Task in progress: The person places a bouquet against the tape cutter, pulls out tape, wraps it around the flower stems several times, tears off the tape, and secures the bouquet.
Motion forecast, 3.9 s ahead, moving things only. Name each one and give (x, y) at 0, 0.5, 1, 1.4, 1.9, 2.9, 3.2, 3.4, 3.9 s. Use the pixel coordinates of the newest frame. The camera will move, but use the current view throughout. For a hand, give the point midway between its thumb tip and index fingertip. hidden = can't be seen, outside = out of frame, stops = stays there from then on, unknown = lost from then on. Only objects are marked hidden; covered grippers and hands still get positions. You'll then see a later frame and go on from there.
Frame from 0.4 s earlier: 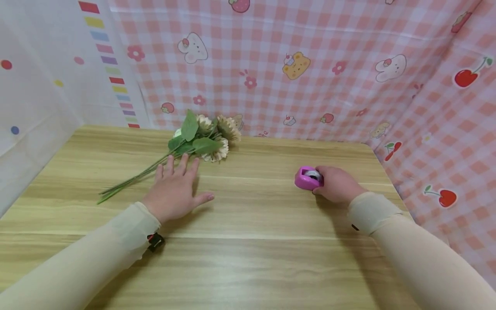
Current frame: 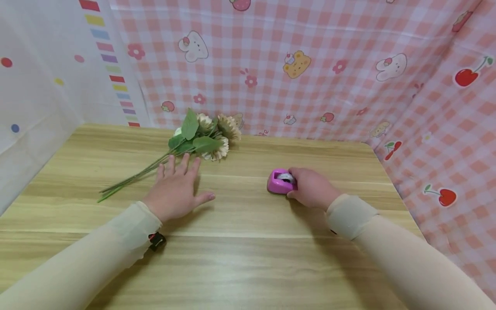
pink tape dispenser: (283, 183) (258, 185) (240, 187) (235, 190) stops
right hand: (284, 182) (260, 185) (243, 187) (239, 192) (239, 194) (242, 188) (256, 180) (266, 176) (289, 169)

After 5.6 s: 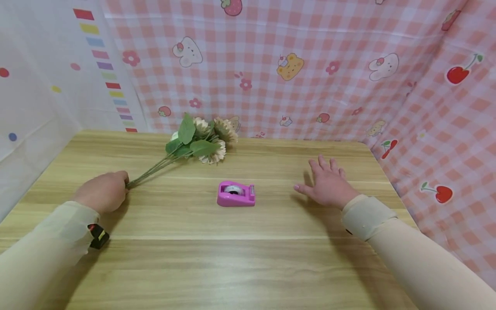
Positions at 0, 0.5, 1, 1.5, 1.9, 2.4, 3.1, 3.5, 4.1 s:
bouquet of artificial flowers: hidden hidden (183, 149) (184, 149) (184, 149) (187, 147) (207, 139) (238, 145) (274, 157)

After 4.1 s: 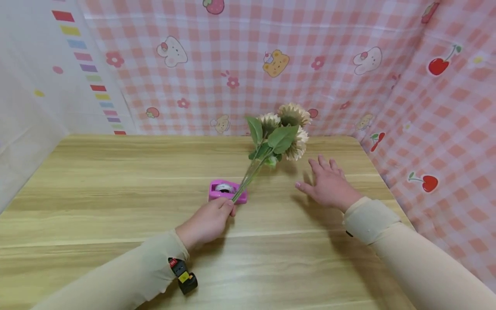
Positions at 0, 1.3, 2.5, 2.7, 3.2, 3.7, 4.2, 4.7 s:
left hand: (232, 206) (247, 207) stops

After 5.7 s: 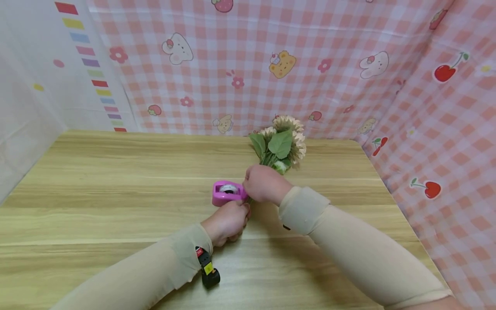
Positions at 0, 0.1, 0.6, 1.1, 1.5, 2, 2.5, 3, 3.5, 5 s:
right hand: (246, 185) (246, 184) (249, 185) (252, 188) (253, 188) (253, 188) (252, 190) (255, 194) stops

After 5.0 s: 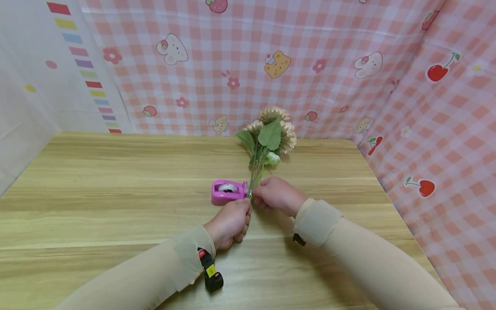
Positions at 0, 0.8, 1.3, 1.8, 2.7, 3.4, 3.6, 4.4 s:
bouquet of artificial flowers: (260, 154) (258, 151) (257, 147) (256, 145) (256, 146) (258, 147) (259, 148) (269, 155)
left hand: (250, 204) (253, 208) (254, 202) (254, 205) (237, 200) (232, 190) stops

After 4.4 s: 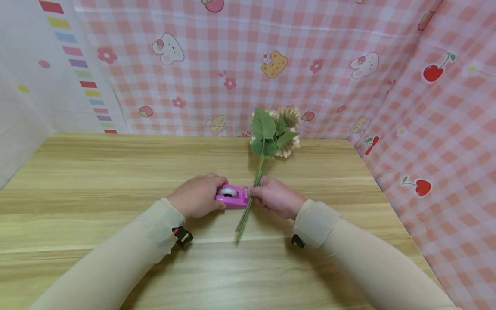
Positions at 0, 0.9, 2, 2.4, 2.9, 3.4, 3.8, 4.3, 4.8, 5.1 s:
bouquet of artificial flowers: (266, 155) (266, 157) (278, 154) (279, 153) (282, 154) (282, 156) stops
right hand: (250, 191) (249, 186) (248, 185) (248, 184) (249, 182) (249, 181) (250, 182) (251, 183) (252, 185) (250, 187)

